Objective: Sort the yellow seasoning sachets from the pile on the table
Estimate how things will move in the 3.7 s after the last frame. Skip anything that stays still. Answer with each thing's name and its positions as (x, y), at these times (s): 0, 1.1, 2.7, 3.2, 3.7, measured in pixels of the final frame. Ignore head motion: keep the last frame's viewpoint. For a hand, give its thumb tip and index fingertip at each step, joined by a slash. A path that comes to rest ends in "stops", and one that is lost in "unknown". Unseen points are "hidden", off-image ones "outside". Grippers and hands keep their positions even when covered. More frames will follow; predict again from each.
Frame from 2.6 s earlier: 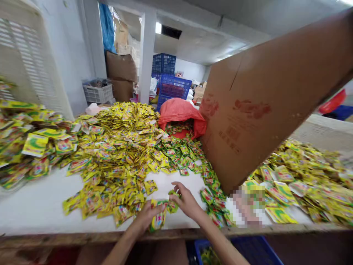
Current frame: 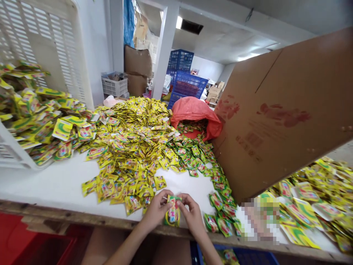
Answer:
right hand: (179, 200)/(179, 198) (179, 201)/(178, 201) (167, 200)/(163, 199) (187, 176)/(185, 173) (183, 193)/(179, 187)

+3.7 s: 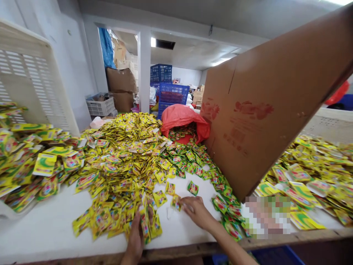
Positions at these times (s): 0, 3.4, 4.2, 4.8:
yellow-green pouch with white flap: hidden (173, 223) (186, 224) (185, 225)
small bunch of yellow and green sachets: hidden (255, 216) (190, 204) (187, 207)
left hand: (143, 210)/(150, 204) (182, 228)/(175, 224) (189, 222)/(188, 209) (187, 220)/(186, 206)
right hand: (185, 205)/(179, 200) (256, 214)/(246, 208) (192, 204)/(191, 205) (190, 208)/(183, 199)

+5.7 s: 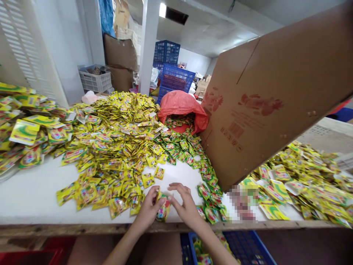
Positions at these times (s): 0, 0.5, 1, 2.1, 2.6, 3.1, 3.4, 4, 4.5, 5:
yellow-green pouch with white flap: hidden hidden hidden hidden hidden (149, 138) (134, 195) (134, 198) (137, 201) (137, 201)
small green sachet: hidden hidden hidden hidden hidden hidden hidden (170, 164) (170, 172) (158, 174)
left hand: (164, 198)/(162, 188) (161, 198)/(160, 191) (162, 198)/(165, 196) (146, 191)/(150, 183) (143, 197)/(147, 198) unknown

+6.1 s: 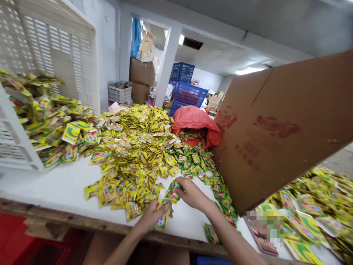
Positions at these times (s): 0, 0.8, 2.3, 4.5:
yellow-green pouch with white flap: (162, 216) (167, 218) (172, 214) (172, 216)
small green sachet: (174, 191) (172, 197) (179, 200) (177, 201)
left hand: (170, 205)/(172, 210) (178, 218)/(176, 207) (174, 211)/(174, 208) (173, 214)/(170, 193)
right hand: (175, 189)/(176, 192) (175, 196)/(173, 196) (177, 202)/(174, 199) (178, 195)/(179, 200)

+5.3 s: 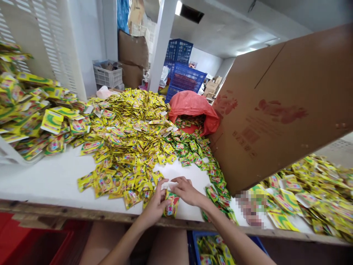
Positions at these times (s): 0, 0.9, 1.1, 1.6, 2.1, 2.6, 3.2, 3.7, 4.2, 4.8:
yellow-green pouch with white flap: (170, 202) (172, 197) (174, 197) (173, 195) (173, 204) (165, 205) (165, 202) stops
small green sachet: hidden (197, 181) (196, 191) (186, 192) (186, 196) (186, 196) (186, 196) (188, 203) (173, 186) hidden
small yellow sachet: hidden hidden hidden hidden hidden (193, 192) (184, 191) (185, 198) (170, 183) hidden
left hand: (172, 200)/(169, 181) (168, 202)/(171, 189) (166, 204)/(172, 191) (169, 200)/(178, 184) (171, 214)/(181, 196) (169, 204)/(170, 187) (169, 198)/(171, 183) (168, 198)/(169, 183) (166, 202)/(169, 187) (165, 201)/(166, 186)
right hand: (171, 188)/(171, 195) (205, 183)/(203, 182) (203, 192)/(201, 191) (183, 209)/(178, 198) (172, 222)/(170, 220) (198, 188)/(195, 184) (183, 184)/(186, 187) (185, 201)/(187, 197) (171, 183)/(169, 181) (167, 187)/(166, 195)

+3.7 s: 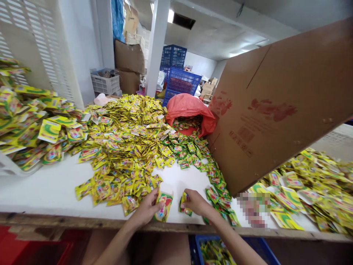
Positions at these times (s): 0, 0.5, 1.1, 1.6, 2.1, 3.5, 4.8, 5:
small green sachet: (186, 206) (167, 189) hidden hidden hidden hidden hidden hidden
small yellow sachet: (184, 201) (167, 186) hidden hidden hidden hidden hidden hidden
yellow-green pouch with white flap: hidden hidden hidden hidden hidden (107, 141) (147, 205) (146, 206)
left hand: (166, 203)/(167, 187) (165, 206)/(167, 191) (163, 206)/(164, 190) (163, 203)/(163, 199) (163, 199)/(167, 197) (111, 142)/(102, 138) (151, 195)/(149, 191) (151, 196)/(149, 189)
right hand: (184, 205)/(186, 200) (168, 187)/(166, 185) (164, 191)/(164, 200) (169, 198)/(167, 197) (170, 199)/(166, 198) (190, 205)/(190, 203) (223, 189)/(224, 191) (220, 190)/(222, 191)

